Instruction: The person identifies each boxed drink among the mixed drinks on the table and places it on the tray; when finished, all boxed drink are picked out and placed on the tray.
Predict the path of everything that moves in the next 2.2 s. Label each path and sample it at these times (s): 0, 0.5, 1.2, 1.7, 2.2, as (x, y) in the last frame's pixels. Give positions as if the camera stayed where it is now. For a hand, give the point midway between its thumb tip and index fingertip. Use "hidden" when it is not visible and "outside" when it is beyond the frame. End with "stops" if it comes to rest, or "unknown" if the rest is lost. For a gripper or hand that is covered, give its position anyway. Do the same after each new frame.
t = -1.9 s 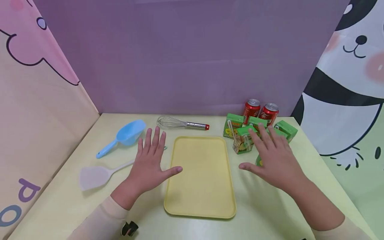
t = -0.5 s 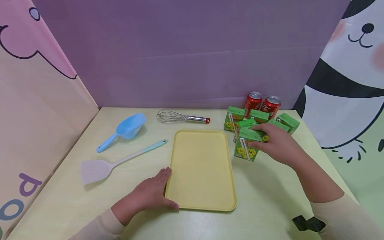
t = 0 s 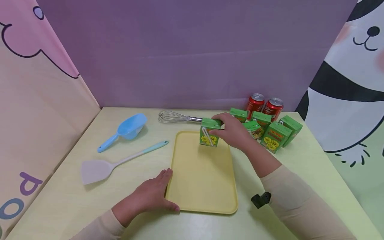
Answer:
green chrysanthemum tea carton: (209, 133) (189, 133) stops
right hand: (217, 126) (196, 125) (198, 121) (237, 120) (251, 129)

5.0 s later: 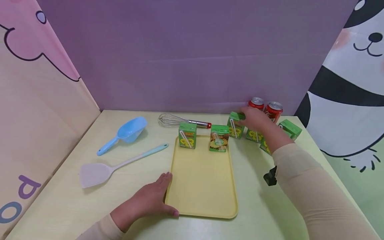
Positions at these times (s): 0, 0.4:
green chrysanthemum tea carton: (236, 125) (237, 118)
right hand: (243, 118) (244, 110)

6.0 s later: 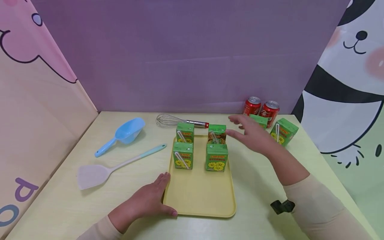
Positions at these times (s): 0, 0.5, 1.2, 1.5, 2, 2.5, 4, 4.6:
green chrysanthemum tea carton: (258, 123) (258, 123) (254, 131) (254, 133) (254, 147) (234, 165) (183, 180) (183, 180)
right hand: (233, 126) (253, 117) (258, 123) (257, 125) (256, 137) (236, 154) (197, 154) (270, 111)

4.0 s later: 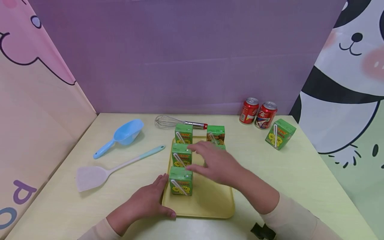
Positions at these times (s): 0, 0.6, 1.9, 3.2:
green chrysanthemum tea carton: (280, 134) (280, 134) (277, 133) (232, 172)
right hand: (195, 155) (269, 112) (283, 126) (237, 166)

